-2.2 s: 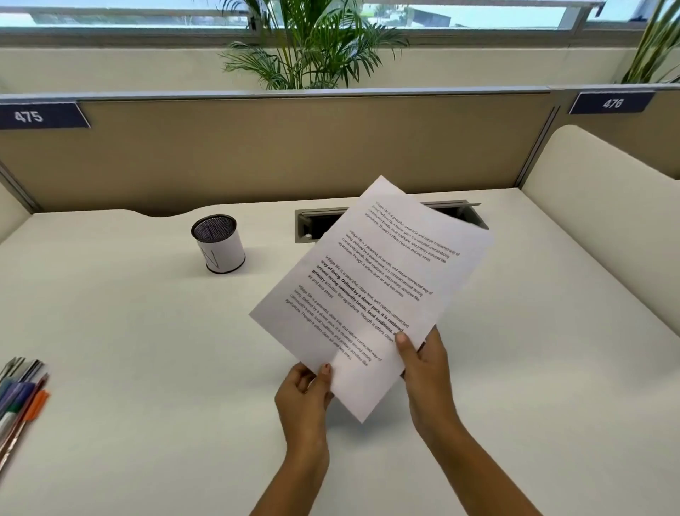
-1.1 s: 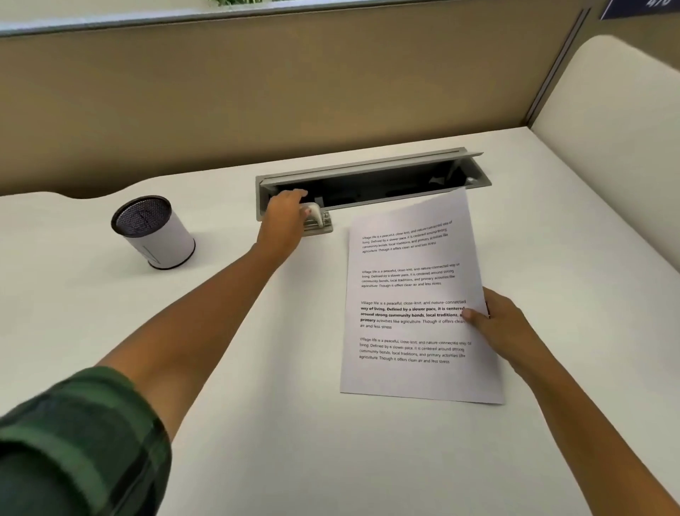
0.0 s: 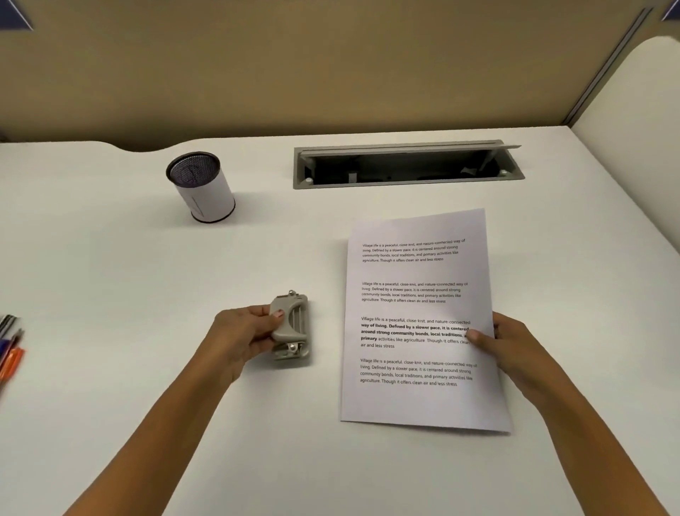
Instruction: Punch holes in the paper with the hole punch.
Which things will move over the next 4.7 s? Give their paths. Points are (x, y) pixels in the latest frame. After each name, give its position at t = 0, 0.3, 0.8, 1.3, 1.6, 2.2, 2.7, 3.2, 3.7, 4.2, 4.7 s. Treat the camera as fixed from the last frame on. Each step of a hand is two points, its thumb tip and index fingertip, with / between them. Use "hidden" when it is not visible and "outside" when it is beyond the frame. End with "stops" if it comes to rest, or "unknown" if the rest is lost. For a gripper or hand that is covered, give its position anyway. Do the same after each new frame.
stack of printed papers: (420, 319) (395, 343) (375, 352) (358, 355) (360, 351) (359, 353) (359, 354) stops
gray metal hole punch: (290, 325) (281, 357) (278, 360) stops
left hand: (281, 320)/(283, 317) (274, 348)/(276, 345) (271, 345)/(266, 344) (272, 343)/(264, 343) (272, 345)/(264, 344) (272, 347)/(264, 345) (271, 352)/(261, 349) (268, 353)/(261, 348) (269, 350)/(262, 353) (267, 348)/(257, 361) (269, 346)/(260, 352)
right hand: (467, 335)/(459, 321) (441, 355)/(431, 340) (423, 362)/(412, 345) (409, 363)/(400, 346) stops

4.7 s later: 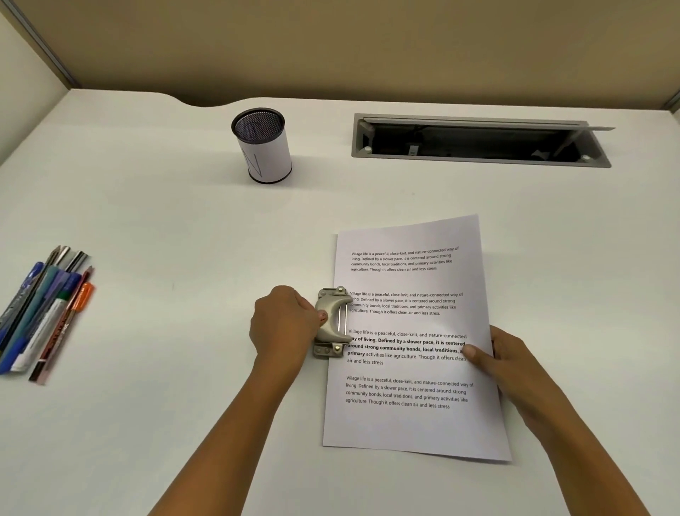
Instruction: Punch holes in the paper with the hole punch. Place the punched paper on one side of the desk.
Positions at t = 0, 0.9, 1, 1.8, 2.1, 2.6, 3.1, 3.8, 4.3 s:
stack of printed papers: (411, 336) (410, 336) (411, 336) (423, 333) (461, 338) (480, 323) (512, 267) (538, 262) (545, 250)
left hand: (322, 311)/(313, 315) (318, 313)/(306, 319) (315, 314)/(306, 319) (324, 309)/(314, 314) (325, 310)/(317, 316) (333, 298)/(328, 293) (395, 276)/(408, 270) (423, 285)/(440, 285) (422, 294)/(438, 292)
right hand: (464, 348)/(455, 330) (463, 347)/(454, 331) (463, 347)/(454, 331) (481, 350)/(472, 334) (516, 360)/(507, 343) (536, 352)/(531, 335) (558, 320)/(551, 302) (576, 310)/(581, 316) (568, 320)/(570, 310)

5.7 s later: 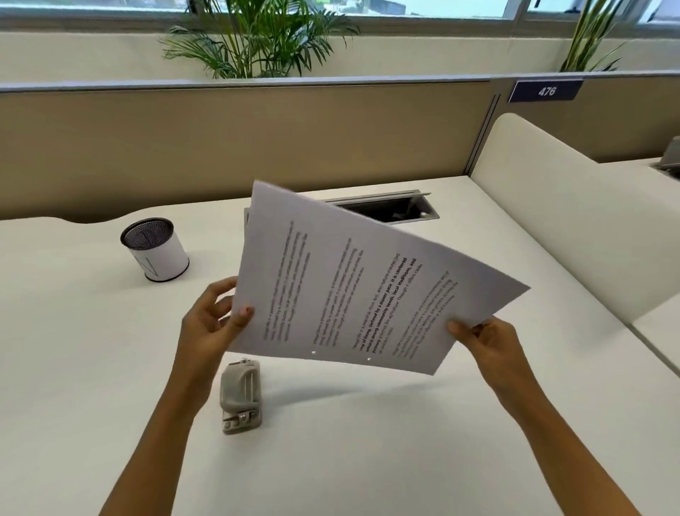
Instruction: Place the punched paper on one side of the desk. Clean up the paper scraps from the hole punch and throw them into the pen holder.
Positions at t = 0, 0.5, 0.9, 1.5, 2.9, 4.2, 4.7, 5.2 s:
stack of printed papers: (361, 293) (380, 306) (383, 311) (424, 274) (475, 262) (466, 265) stops
gray metal hole punch: (241, 396) (241, 396) (241, 396) (241, 396) (241, 396) (239, 394) (208, 402) (178, 424)
left hand: (247, 304)/(248, 283) (288, 316)/(288, 314) (290, 334)/(291, 333) (313, 282)/(303, 263) (372, 341)/(355, 310) (230, 383)/(227, 384) (193, 398)/(189, 394) (160, 416)/(159, 414)
right hand: (449, 324)/(444, 323) (459, 327)/(456, 324) (457, 340)/(454, 338) (468, 333)/(465, 323) (479, 303)/(496, 313) (312, 379)/(325, 340) stops

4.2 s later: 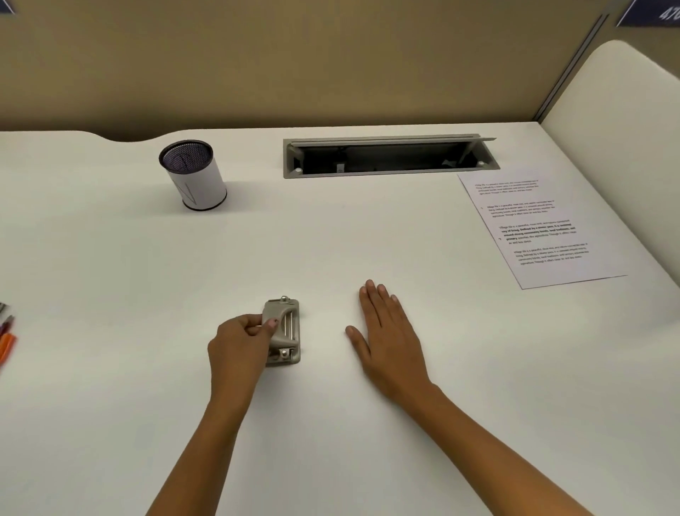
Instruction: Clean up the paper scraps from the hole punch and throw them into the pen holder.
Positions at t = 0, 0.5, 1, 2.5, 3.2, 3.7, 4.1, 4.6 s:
gray metal hole punch: (282, 331) (253, 335) (224, 351) stops
left hand: (272, 319)/(268, 320) (236, 329)/(233, 325) (205, 342)/(203, 340) (269, 359)/(278, 352) (234, 357)/(241, 349) (213, 355)/(220, 349) stops
right hand: (353, 325)/(367, 288) (352, 325)/(367, 288) (353, 326)/(367, 288) (286, 304)/(288, 304) (286, 303)/(287, 302) (285, 301)/(288, 302) (294, 305)/(295, 309) (280, 306)/(282, 305)

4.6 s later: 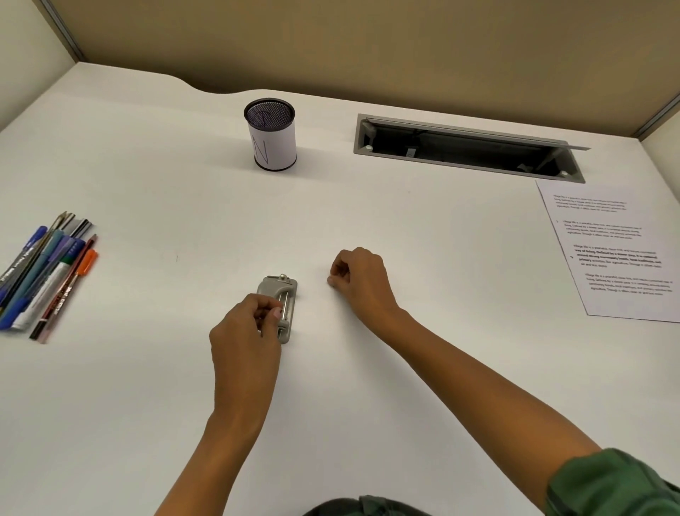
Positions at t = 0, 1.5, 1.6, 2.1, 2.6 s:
tiny paper scrap: hidden (331, 296) (332, 278) hidden hidden
left hand: (272, 309)/(278, 305) (268, 277)/(275, 266) (238, 274)/(242, 256) (228, 290)/(221, 262) (229, 288)/(223, 259)
right hand: (335, 278)/(336, 277) (341, 301)/(325, 301) (343, 288)/(327, 287) (278, 153)/(280, 165) (271, 90)/(269, 86)

